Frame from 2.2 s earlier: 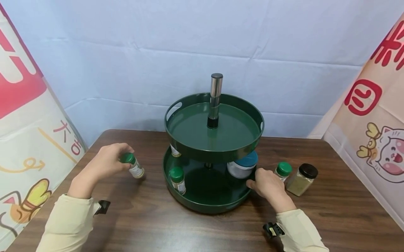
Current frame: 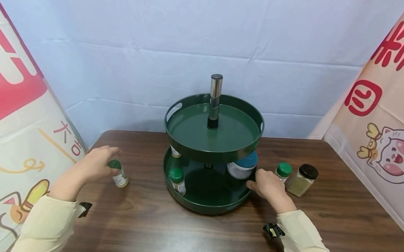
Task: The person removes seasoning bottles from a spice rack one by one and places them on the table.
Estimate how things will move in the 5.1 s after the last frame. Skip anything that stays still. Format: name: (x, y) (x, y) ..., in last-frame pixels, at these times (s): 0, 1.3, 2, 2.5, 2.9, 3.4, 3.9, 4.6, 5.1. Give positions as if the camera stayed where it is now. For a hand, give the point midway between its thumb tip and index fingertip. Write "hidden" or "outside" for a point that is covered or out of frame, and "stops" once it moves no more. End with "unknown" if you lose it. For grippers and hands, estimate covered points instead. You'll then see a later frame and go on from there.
green-capped seasoning bottle: (178, 181) (178, 181) (178, 181) (180, 181) (181, 182) (178, 181) (175, 176) (168, 170) (162, 170)
left hand: (127, 163) (162, 171) (178, 175) (189, 176) (191, 178) (187, 176) (182, 172) (176, 166) (170, 165)

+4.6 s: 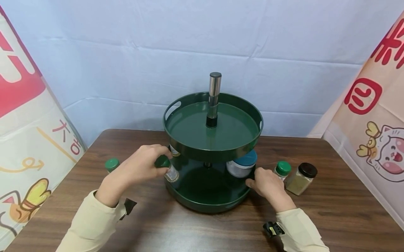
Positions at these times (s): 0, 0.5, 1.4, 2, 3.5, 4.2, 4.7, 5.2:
green-capped seasoning bottle: (167, 169) (161, 169) (144, 170) (139, 171) stops
left hand: (175, 165) (169, 163) (153, 164) (148, 165) (144, 164) stops

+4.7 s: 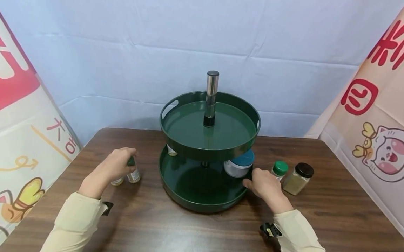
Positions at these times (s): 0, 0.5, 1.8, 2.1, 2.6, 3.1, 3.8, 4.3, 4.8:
left hand: (141, 162) (142, 162) (193, 192) (196, 200) (194, 202) (180, 194) (167, 180) (165, 176) (189, 190)
right hand: (254, 185) (255, 185) (263, 193) (264, 194) (264, 194) (258, 206) (245, 221) (241, 226) (251, 211)

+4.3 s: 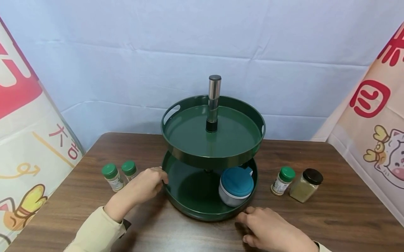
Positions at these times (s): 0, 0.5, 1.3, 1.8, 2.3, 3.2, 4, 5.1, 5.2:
white seasoning pot with teal lid: (237, 186) (237, 186) (237, 186) (237, 186) (237, 186) (237, 186) (237, 186) (207, 192) (207, 192)
left hand: (167, 182) (191, 197) (202, 212) (194, 209) (181, 201) (176, 191) (182, 201) (174, 182) (174, 183)
right hand: (247, 236) (257, 220) (267, 205) (259, 213) (247, 226) (243, 227) (239, 189) (237, 196) (237, 196)

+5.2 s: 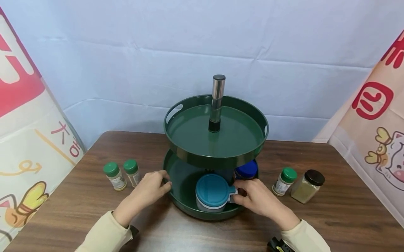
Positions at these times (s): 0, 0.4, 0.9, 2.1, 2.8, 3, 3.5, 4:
white seasoning pot with teal lid: (213, 193) (213, 190) (216, 185) (247, 178) (285, 161) (296, 157) (317, 153) (334, 156)
right hand: (239, 196) (239, 194) (247, 187) (279, 187) (314, 177) (323, 174) (344, 174) (358, 180)

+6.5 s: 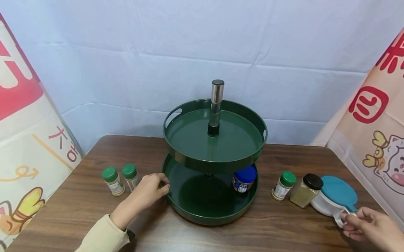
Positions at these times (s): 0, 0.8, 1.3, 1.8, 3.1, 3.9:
left hand: (174, 185) (174, 185) (175, 187) (177, 186) (210, 215) (207, 218)

